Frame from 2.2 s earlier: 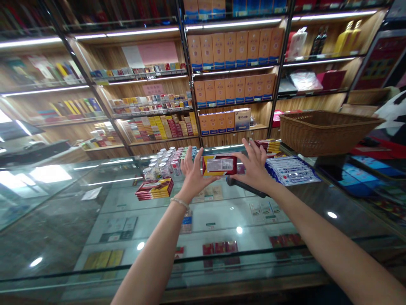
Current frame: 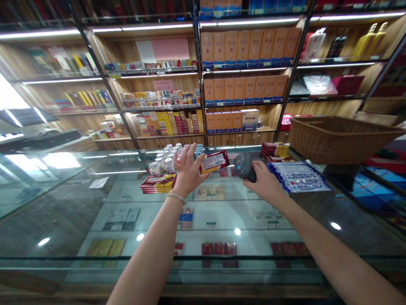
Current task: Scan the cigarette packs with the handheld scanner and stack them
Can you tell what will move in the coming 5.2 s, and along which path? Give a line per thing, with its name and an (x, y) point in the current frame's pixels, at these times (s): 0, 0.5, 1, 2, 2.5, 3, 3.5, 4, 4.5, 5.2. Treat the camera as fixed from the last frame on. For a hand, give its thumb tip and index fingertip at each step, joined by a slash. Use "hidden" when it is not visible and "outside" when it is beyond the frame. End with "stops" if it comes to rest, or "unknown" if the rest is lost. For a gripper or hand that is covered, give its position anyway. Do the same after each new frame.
red and yellow pack: (214, 162) (212, 160) (212, 160) (210, 161) (212, 160) (215, 159) (222, 164) (223, 166) (219, 167) (229, 177)
dark grey handheld barcode scanner: (251, 172) (240, 187) (240, 187) (248, 177) (247, 180) (249, 187) stops
left hand: (208, 173)/(204, 157) (208, 172)/(203, 156) (208, 171)/(202, 156) (208, 171)/(202, 156) (208, 172)/(203, 156) (209, 170)/(204, 155) (215, 174)/(211, 157) (221, 176)/(218, 156) (221, 175)/(217, 157) (230, 181)/(227, 161)
right hand: (245, 179)/(246, 168) (231, 198)/(229, 187) (230, 197)/(230, 188) (244, 183)/(247, 175) (241, 187)/(243, 179) (236, 172)/(239, 152) (235, 171)/(234, 155) (232, 176)/(232, 159) (241, 166)/(236, 147) (232, 178)/(230, 160)

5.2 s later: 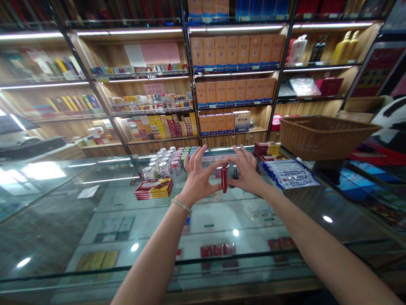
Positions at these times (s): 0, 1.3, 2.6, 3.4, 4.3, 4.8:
red and yellow pack: (225, 178) (209, 167) (154, 187) (152, 182) stops
left hand: (225, 182)/(222, 162) (198, 178)/(193, 156) (146, 198)/(142, 184) (143, 194)/(138, 189) (147, 197)/(136, 178) (145, 189)/(136, 172)
right hand: (227, 179)/(225, 161) (218, 176)/(222, 159) (161, 195)/(166, 180) (162, 194)/(171, 187) (160, 196)/(166, 178) (158, 195)/(162, 176)

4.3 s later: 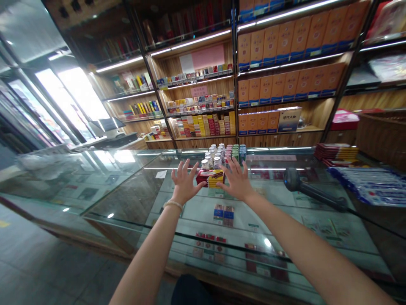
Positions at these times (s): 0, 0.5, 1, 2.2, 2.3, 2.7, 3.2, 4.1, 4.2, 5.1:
red and yellow pack: hidden hidden hidden hidden hidden (343, 153) (343, 153) (344, 154) (344, 154) (349, 140)
left hand: (205, 181)/(197, 164) (204, 174)/(198, 159) (233, 150)/(224, 136) (306, 135)/(296, 125) (316, 132)/(304, 123) (332, 133)/(319, 123) (333, 148)/(322, 137) (345, 157)/(325, 155) (345, 157)/(326, 155) (338, 146)/(324, 145)
right hand: (217, 182)/(221, 167) (216, 181)/(218, 165) (245, 166)/(246, 151) (348, 136)/(349, 124) (355, 134)/(356, 122) (362, 141)/(365, 130) (357, 149)/(361, 144) (352, 153)/(359, 156) (352, 153)/(358, 157) (364, 142)/(362, 143)

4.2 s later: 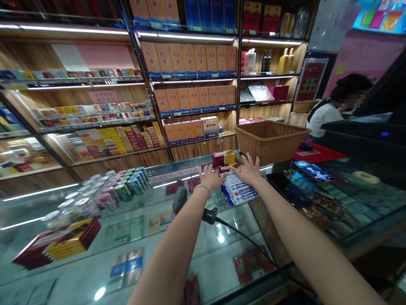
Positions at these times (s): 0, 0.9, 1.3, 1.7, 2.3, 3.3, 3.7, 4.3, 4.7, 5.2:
red and yellow pack: (228, 169) (225, 158) (206, 146) (172, 160) (166, 181) (160, 193) (162, 195) (162, 198) (163, 194) (168, 194)
left hand: (226, 172)/(220, 171) (218, 165)/(213, 164) (195, 158)/(191, 151) (156, 176)/(155, 166) (147, 196)/(149, 185) (162, 202)/(154, 184) (169, 205)/(156, 182) (172, 212)/(162, 186) (167, 209)/(147, 176) (159, 208)/(154, 185)
right hand: (231, 167)/(239, 167) (233, 158)/(236, 158) (219, 149)/(221, 145) (190, 164)/(192, 160) (184, 182)/(185, 183) (168, 194)/(175, 197) (179, 201)/(175, 176) (177, 205)/(175, 183) (180, 200)/(180, 180) (185, 198)/(182, 179)

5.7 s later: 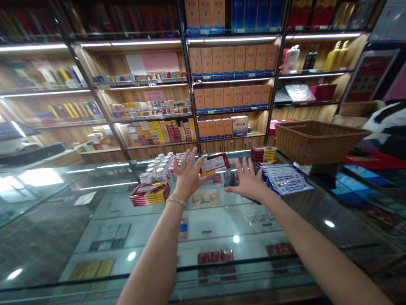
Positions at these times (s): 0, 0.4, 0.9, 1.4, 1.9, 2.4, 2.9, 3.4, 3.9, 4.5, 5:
dark grey handheld barcode scanner: (242, 188) (242, 188) (238, 176) (225, 184) (231, 183) (233, 176) (238, 183) (239, 186) (239, 187) (241, 192) (241, 192)
red and yellow pack: (214, 164) (213, 165) (206, 164) (203, 163) (203, 163) (203, 163) (204, 163) (205, 164) (206, 164) (225, 168) (224, 171)
left hand: (207, 175)/(205, 160) (206, 176)/(203, 161) (201, 174)/(197, 160) (198, 174)/(194, 159) (199, 173)/(194, 159) (199, 174)/(194, 159) (200, 173)/(195, 160) (201, 174)/(195, 160) (201, 174)/(196, 161) (219, 180)/(213, 162) (221, 182)/(218, 165)
right hand: (224, 186)/(236, 159) (225, 196)/(235, 175) (231, 182)/(235, 173) (219, 195)/(219, 189) (221, 191)/(222, 188) (228, 185)/(230, 174) (235, 190)/(232, 179) (236, 194)/(232, 182) (230, 199)/(232, 182) (235, 177)/(234, 153) (231, 181)/(226, 159)

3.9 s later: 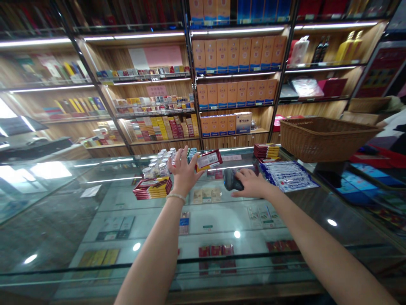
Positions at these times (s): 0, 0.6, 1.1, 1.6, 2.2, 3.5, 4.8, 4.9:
red and yellow pack: (208, 160) (227, 164) (226, 167) (226, 172) (239, 162) (227, 161) (182, 168) (173, 170)
left hand: (203, 170)/(198, 156) (221, 176)/(215, 158) (222, 179)/(220, 161) (224, 180)/(222, 162) (217, 164)/(217, 159) (214, 160)/(210, 162) (170, 178)/(166, 159) (161, 180)/(157, 162)
right hand: (231, 195)/(234, 179) (236, 173)/(237, 150) (232, 177)/(228, 155) (227, 183)/(222, 161) (233, 169)/(236, 152) (236, 169)/(240, 154) (193, 177)/(197, 159) (184, 180)/(189, 161)

